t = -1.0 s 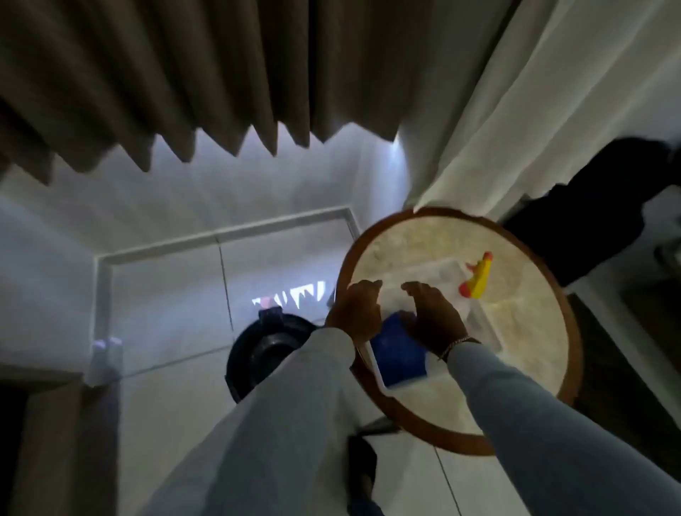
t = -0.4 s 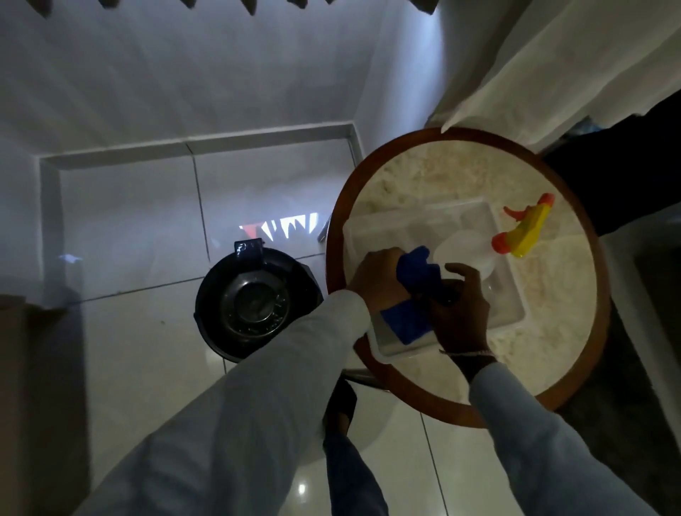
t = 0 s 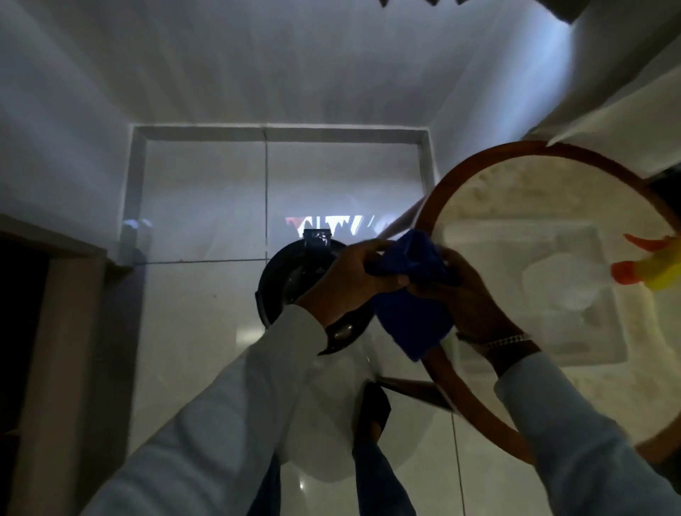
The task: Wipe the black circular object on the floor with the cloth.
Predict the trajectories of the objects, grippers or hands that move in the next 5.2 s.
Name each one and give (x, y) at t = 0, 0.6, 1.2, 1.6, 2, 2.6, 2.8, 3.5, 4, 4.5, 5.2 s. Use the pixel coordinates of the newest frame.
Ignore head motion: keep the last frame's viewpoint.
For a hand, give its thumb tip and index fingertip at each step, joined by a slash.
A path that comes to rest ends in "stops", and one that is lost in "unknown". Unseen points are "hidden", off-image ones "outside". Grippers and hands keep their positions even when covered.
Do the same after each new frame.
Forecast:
blue cloth: (413, 293) (334, 285) (336, 299) (342, 312) (325, 322) (332, 288) (330, 306) (305, 316) (294, 316) (305, 264) (298, 282)
left hand: (403, 279)/(398, 250) (308, 332)/(299, 265) (302, 330)/(303, 265) (302, 330)/(303, 265) (306, 326)/(303, 263) (303, 330)/(302, 264) (301, 330)/(301, 265) (351, 327)/(329, 290) (320, 321)/(299, 297) (325, 284)/(329, 255) (321, 300)/(320, 269)
right hand: (411, 287)/(417, 251) (338, 305)/(334, 289) (324, 302)/(342, 280) (324, 319)/(342, 295) (307, 319)/(340, 313) (314, 296)/(336, 274) (319, 320)/(337, 294) (343, 267)/(348, 251) (340, 274)/(347, 254) (346, 271)/(351, 253) (347, 271)/(351, 254)

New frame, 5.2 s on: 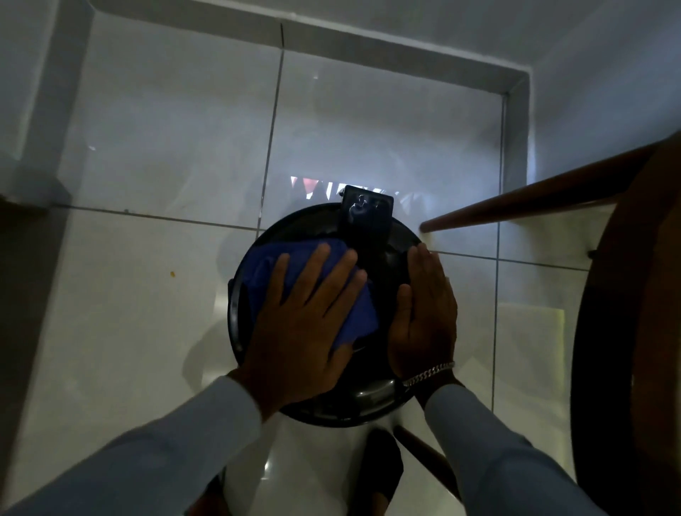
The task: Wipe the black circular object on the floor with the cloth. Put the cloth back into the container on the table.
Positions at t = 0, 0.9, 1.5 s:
blue cloth: (309, 293) (342, 316) hidden
left hand: (346, 334)/(354, 273) (326, 307)/(315, 279) unknown
right hand: (405, 286)/(415, 252) (404, 285)/(419, 248) outside

